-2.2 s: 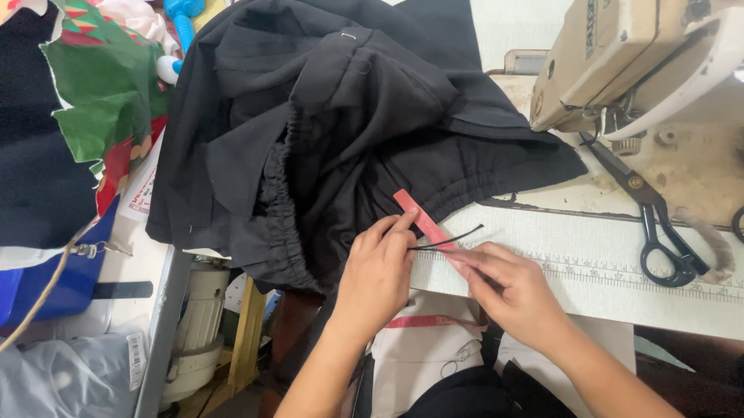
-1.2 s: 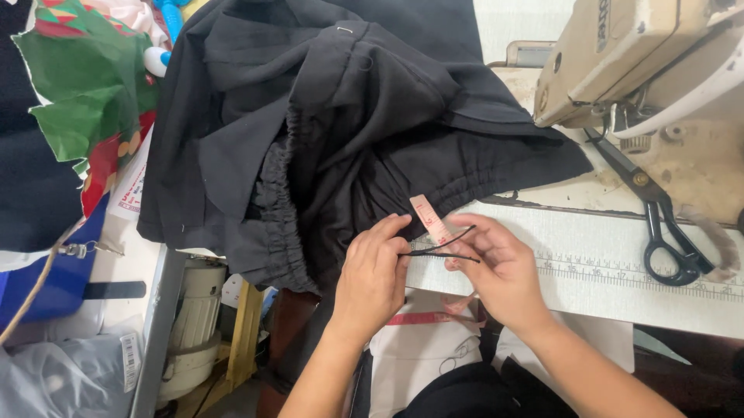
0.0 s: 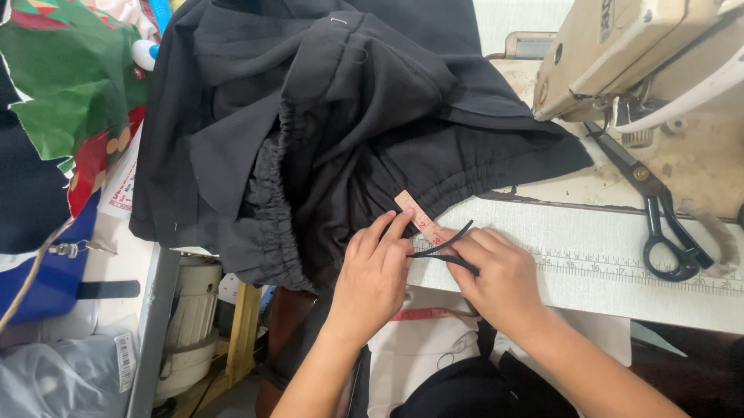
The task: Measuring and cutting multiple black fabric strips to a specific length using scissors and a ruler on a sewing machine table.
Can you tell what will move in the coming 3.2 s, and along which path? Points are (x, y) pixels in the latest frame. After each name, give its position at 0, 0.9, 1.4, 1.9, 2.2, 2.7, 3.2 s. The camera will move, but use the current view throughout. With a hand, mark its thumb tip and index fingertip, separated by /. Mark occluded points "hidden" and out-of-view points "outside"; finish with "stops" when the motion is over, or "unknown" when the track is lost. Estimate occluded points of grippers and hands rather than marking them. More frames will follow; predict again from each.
right hand: (445, 248)/(448, 255) (438, 259)/(444, 254) (443, 260)/(448, 253) (444, 260)/(448, 253) (443, 261)/(447, 252) (446, 261)/(444, 248) (452, 261)/(452, 235)

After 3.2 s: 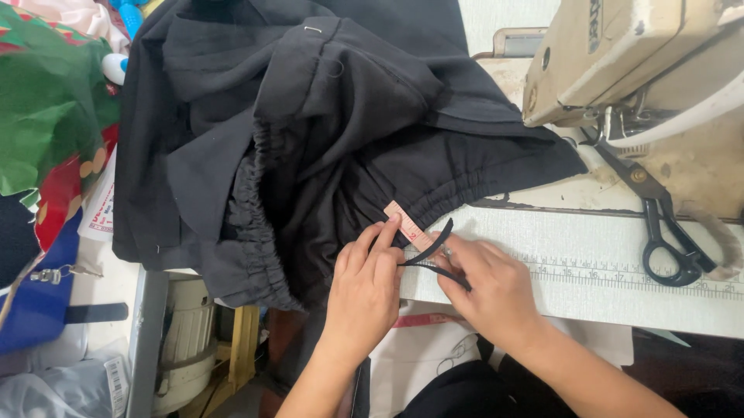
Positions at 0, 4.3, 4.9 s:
pink measuring tape: (409, 226) hidden (521, 351)
long black fabric strip: (416, 260) (404, 219) (445, 243)
left hand: (385, 269)/(396, 267) (408, 228)/(405, 221) (454, 230)/(441, 236)

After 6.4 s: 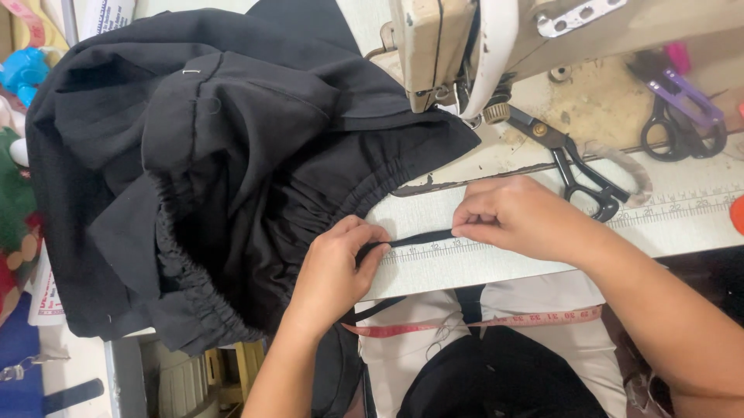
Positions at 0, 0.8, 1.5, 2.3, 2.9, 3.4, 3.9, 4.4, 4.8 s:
long black fabric strip: (407, 240) (410, 241) (398, 257) (381, 266) (385, 277) (381, 281) (393, 280) (376, 298) (409, 231)
large black tailor's scissors: (556, 143) (556, 143) (576, 195) (484, 275) (491, 283) (506, 280) (551, 120) stops
left hand: (381, 248)/(388, 240) (386, 251)/(385, 245) (423, 196)/(424, 200) (428, 218)/(422, 219) (448, 217)/(438, 218) (437, 221)/(428, 217) (465, 197)/(452, 191) (437, 200)/(442, 180) (402, 236)/(407, 223)
right hand: (462, 233)/(460, 230) (464, 235)/(463, 226) (601, 272)/(586, 245) (487, 340)/(514, 313) (491, 336)/(521, 334) (512, 337)/(537, 332) (544, 176)/(567, 145) (445, 198)/(442, 192) (456, 223)/(455, 221)

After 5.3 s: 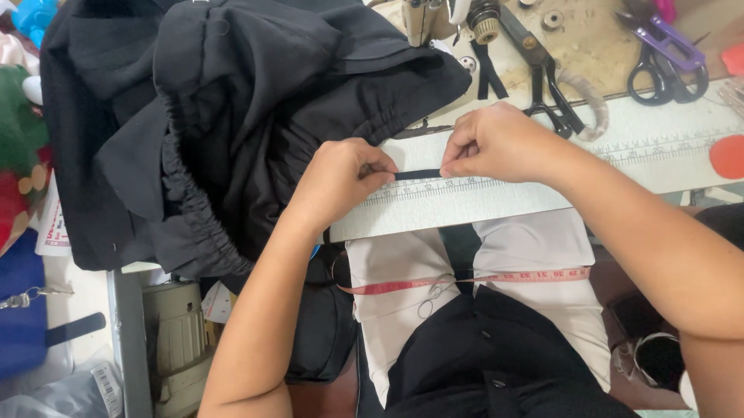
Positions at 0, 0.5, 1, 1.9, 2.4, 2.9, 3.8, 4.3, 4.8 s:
long black fabric strip: (405, 175) (400, 176) (400, 177) (369, 145) (346, 175) (333, 174) (346, 204) (355, 207) (357, 213)
large black tailor's scissors: (539, 59) (539, 59) (539, 59) (539, 59) (540, 72) (509, 164) (446, 177) (454, 183) (462, 182)
left hand: (388, 177)/(395, 170) (379, 183)/(382, 173) (381, 185)/(381, 178) (371, 145)/(374, 138) (363, 62)/(363, 68) (354, 69)/(357, 72) (387, 114)/(388, 109) (397, 115)/(400, 109) (403, 123)/(406, 117)
right hand: (449, 171)/(446, 167) (451, 172)/(450, 169) (451, 170)/(451, 169) (456, 153)/(454, 146) (548, 128)/(562, 98) (526, 228)/(554, 211) (445, 230)/(470, 222) (454, 230)/(480, 239) (462, 242)/(498, 229)

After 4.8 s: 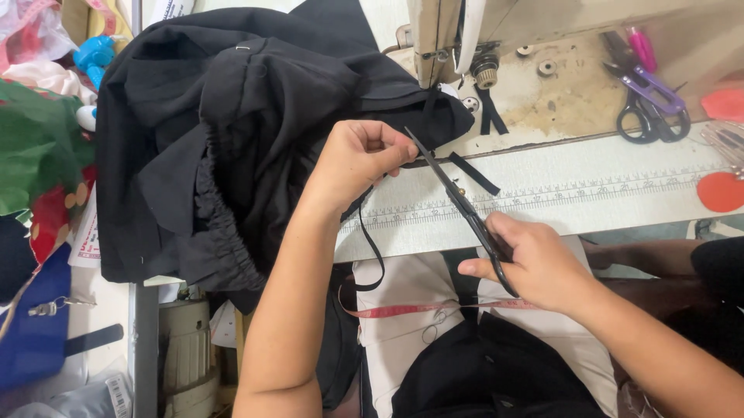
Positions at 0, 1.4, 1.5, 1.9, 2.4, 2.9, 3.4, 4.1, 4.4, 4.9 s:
long black fabric strip: (366, 232) (400, 198) (416, 203) (411, 201) (406, 205) (390, 187) (354, 216) (361, 210) (361, 210) (370, 215)
large black tailor's scissors: (463, 207) (534, 102) (534, 102) (534, 102) (534, 102) (534, 102) (542, 192) (450, 205) (448, 207) (464, 231)
left hand: (409, 153)/(413, 148) (423, 202)/(424, 186) (404, 211)/(408, 195) (388, 209)/(395, 198) (391, 213)/(388, 204) (384, 194)/(387, 194) (376, 150)/(377, 153) (395, 155)/(391, 149) (398, 156)/(393, 150) (401, 166)/(401, 156)
right hand: (463, 263)/(497, 252) (444, 201)/(440, 191) (451, 207)/(449, 197) (457, 202)/(451, 197) (455, 203)/(450, 198) (528, 154)/(535, 126) (577, 246)/(559, 219) (461, 271)/(478, 245) (455, 264)/(478, 251) (469, 286)/(494, 282)

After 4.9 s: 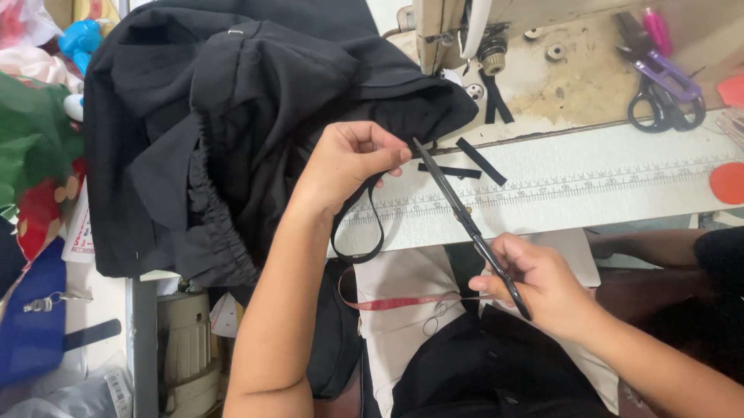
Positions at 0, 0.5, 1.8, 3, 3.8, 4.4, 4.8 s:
long black fabric strip: (372, 209) (371, 208) (411, 198) (413, 200) (401, 169) (384, 148) (371, 200)
large black tailor's scissors: (470, 225) (545, 96) (535, 81) (535, 81) (537, 79) (520, 211) (465, 218)
left hand: (404, 158)/(405, 147) (410, 155)/(413, 142) (386, 203)/(396, 194) (390, 211)/(388, 204) (392, 185)/(387, 185) (388, 142)/(385, 149) (404, 165)/(402, 164)
right hand: (474, 281)/(499, 277) (532, 136)/(577, 133) (463, 195)/(457, 190) (463, 196)/(455, 190) (535, 138)/(544, 108) (542, 272)/(550, 262) (476, 298)/(507, 262)

